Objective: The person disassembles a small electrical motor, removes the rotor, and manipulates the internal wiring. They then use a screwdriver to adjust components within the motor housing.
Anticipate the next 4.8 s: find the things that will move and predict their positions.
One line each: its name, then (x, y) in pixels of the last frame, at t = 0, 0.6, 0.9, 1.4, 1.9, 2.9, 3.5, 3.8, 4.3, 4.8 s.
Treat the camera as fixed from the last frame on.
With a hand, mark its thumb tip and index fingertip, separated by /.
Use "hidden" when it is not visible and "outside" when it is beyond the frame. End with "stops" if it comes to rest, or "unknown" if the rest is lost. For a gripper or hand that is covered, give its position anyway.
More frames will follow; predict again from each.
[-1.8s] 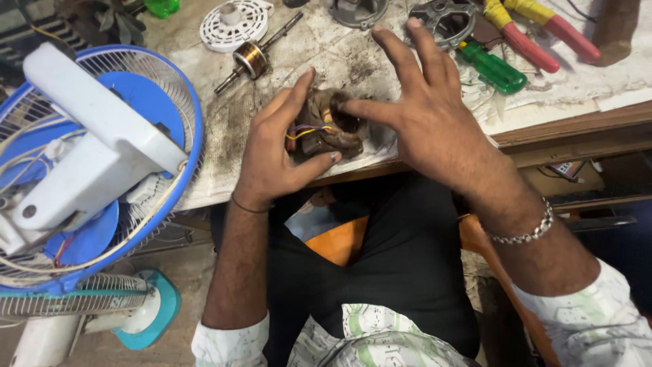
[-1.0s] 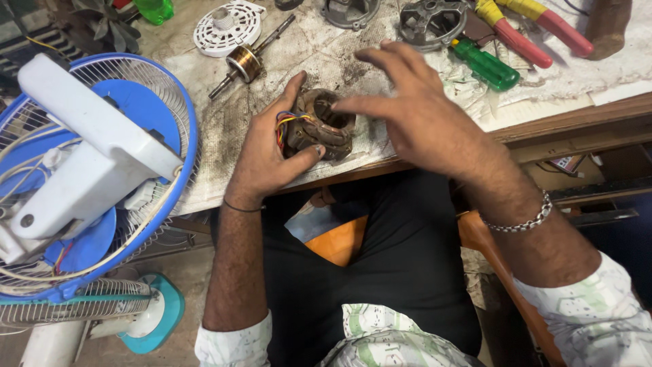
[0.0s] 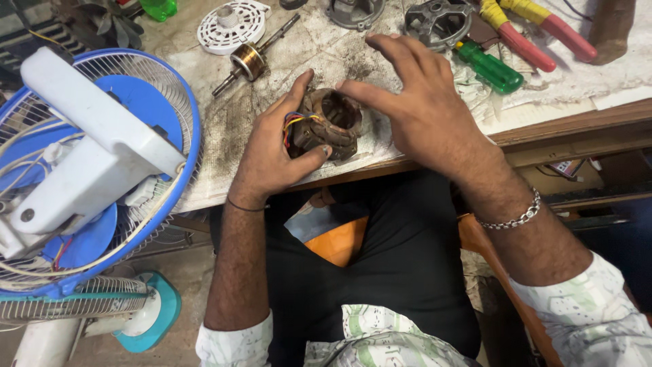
brown motor stator with colored wires: (325, 123) (326, 127) (329, 134) (333, 133) (348, 128) (337, 126) (326, 109) (338, 107) (323, 110) (317, 107)
left hand: (325, 152)/(307, 69) (328, 159)/(309, 70) (338, 164)/(319, 87) (348, 163)/(324, 91) (356, 159)/(344, 89) (345, 159)/(328, 83) (339, 144)/(294, 80) (338, 144)/(323, 78) (328, 143)/(310, 91) (329, 149)/(297, 92)
right hand: (390, 105)/(346, 90) (381, 101)/(373, 89) (373, 121)/(367, 113) (373, 116)/(368, 110) (375, 118)/(379, 115) (373, 111)/(370, 109) (369, 140)/(362, 122) (370, 130)/(377, 120) (364, 132)/(373, 124) (339, 155)/(340, 124)

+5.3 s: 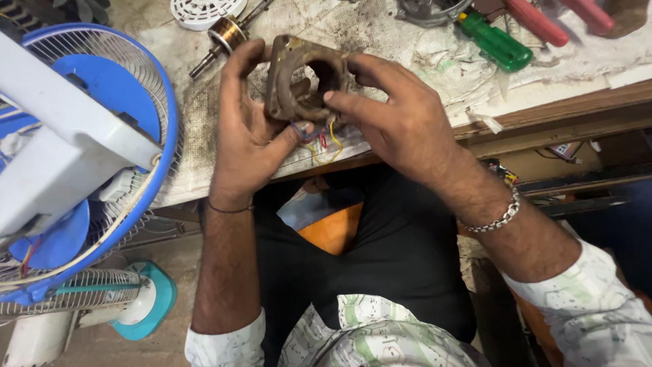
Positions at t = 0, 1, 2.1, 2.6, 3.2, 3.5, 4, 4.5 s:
brown motor stator with colored wires: (308, 82) (315, 96) (311, 88) (308, 88) (309, 85) (300, 80) (323, 74) (331, 52)
left hand: (312, 127)/(260, 46) (323, 133)/(295, 61) (320, 130)/(295, 52) (317, 124)/(290, 56) (313, 125)/(287, 46) (315, 122)/(276, 37) (322, 128)/(283, 15) (360, 110)/outside
right hand: (347, 117)/(332, 96) (355, 127)/(342, 119) (335, 109)/(333, 41) (333, 110)/(322, 46) (342, 140)/(342, 111) (326, 138)/(316, 92) (358, 70)/(346, 61) (376, 51)/(345, 45)

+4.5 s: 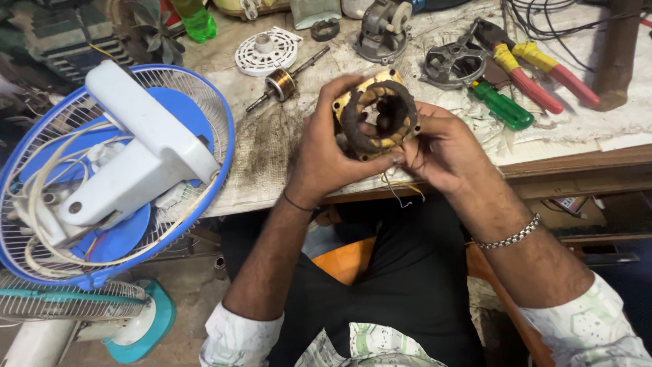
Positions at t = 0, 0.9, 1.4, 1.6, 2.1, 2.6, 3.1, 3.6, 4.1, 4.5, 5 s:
brown motor stator with colored wires: (376, 113) (375, 143) (368, 137) (364, 136) (369, 147) (375, 148) (377, 154) (367, 124) (367, 117) (361, 115) (359, 117)
left hand: (398, 159)/(354, 72) (397, 165)/(363, 112) (385, 155)/(358, 114) (376, 152)/(359, 119) (385, 168)/(366, 128) (386, 174)/(374, 128) (385, 180)/(377, 126) (387, 156)/(363, 98) (387, 141)/(364, 106) (383, 135)/(353, 108) (385, 137)/(348, 115)
right hand: (410, 114)/(385, 107) (383, 131)/(403, 109) (422, 86)/(420, 101) (426, 89)/(430, 83) (386, 138)/(386, 116) (398, 114)/(394, 108) (394, 111)/(392, 109) (414, 133)/(395, 105) (400, 131)/(395, 105) (380, 144)/(392, 100) (388, 148)/(393, 103)

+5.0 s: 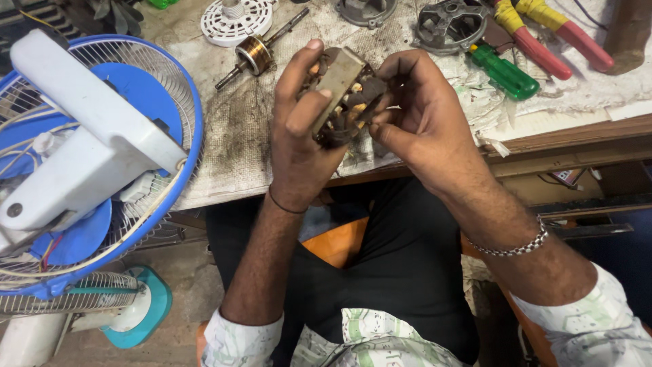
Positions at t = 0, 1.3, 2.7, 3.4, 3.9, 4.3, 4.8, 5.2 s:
brown motor stator with colored wires: (342, 95) (324, 85) (326, 104) (332, 117) (340, 94) (344, 76) (326, 71) (328, 72)
left hand: (373, 117)/(328, 93) (354, 111)/(291, 59) (343, 140)/(318, 70) (344, 149)/(322, 73) (358, 123)/(307, 70) (352, 102)/(332, 25) (342, 92)/(309, 33) (346, 95)/(316, 39)
right hand: (376, 129)/(381, 76) (362, 122)/(368, 106) (374, 111)/(368, 81) (373, 114)/(373, 87) (329, 150)/(339, 132) (360, 115)/(373, 114) (364, 108)/(376, 94) (378, 109)/(363, 92)

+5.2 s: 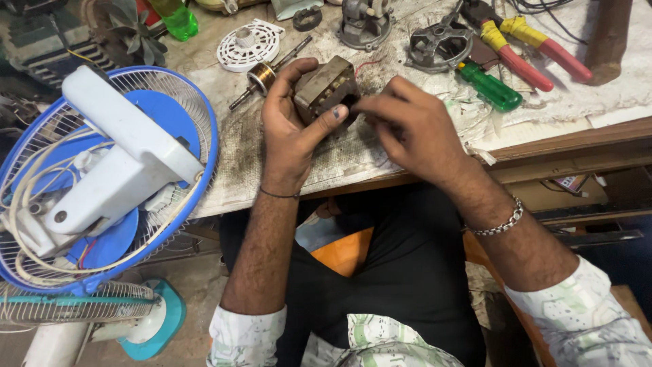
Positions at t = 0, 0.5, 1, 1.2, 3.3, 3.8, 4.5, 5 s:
brown motor stator with colored wires: (327, 92) (324, 96) (331, 106) (332, 107) hidden hidden (259, 23) (248, 30)
left hand: (344, 111)/(316, 62) (341, 110)/(311, 65) (345, 126)/(303, 74) (344, 125)/(301, 70) unknown
right hand: (376, 124)/(361, 108) (374, 112)/(378, 100) (381, 110)/(385, 96) (383, 108)/(387, 92) (377, 100)/(385, 86) (377, 99)/(384, 84) (375, 97)/(382, 80) (371, 103)/(378, 84)

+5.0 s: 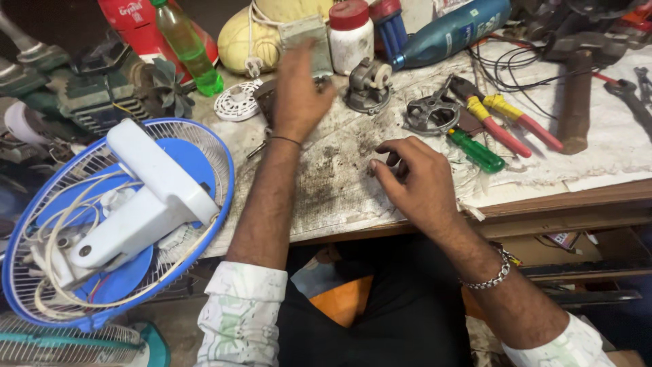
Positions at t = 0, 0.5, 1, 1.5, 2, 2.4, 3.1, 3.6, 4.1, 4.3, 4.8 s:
round gray metal motor housing: (432, 115) (432, 115) (441, 100) (368, 132) (354, 177) stops
green-handled screwdriver: (473, 149) (473, 149) (473, 149) (473, 149) (462, 141) (464, 120) (377, 135) (374, 139) (326, 138) (318, 135) (311, 137)
left hand: (342, 78)/(319, 20) (432, 110)/(446, 51) (457, 132)/(493, 52) (350, 159)/(361, 76) (351, 208)/(340, 147) (350, 210)/(334, 145) (346, 208)/(349, 174) (346, 209)/(347, 181) (346, 210)/(343, 187) (350, 210)/(344, 189) (350, 209)/(342, 194)
right hand: (376, 164)/(382, 149) (387, 168)/(387, 161) (387, 170)/(385, 169) (384, 171)/(387, 165) (460, 153)/(481, 127) (475, 124)/(493, 98) (388, 126)/(388, 72) (380, 131)/(382, 80) (321, 147)/(308, 92) (310, 140)/(292, 81) (308, 141)/(291, 94)

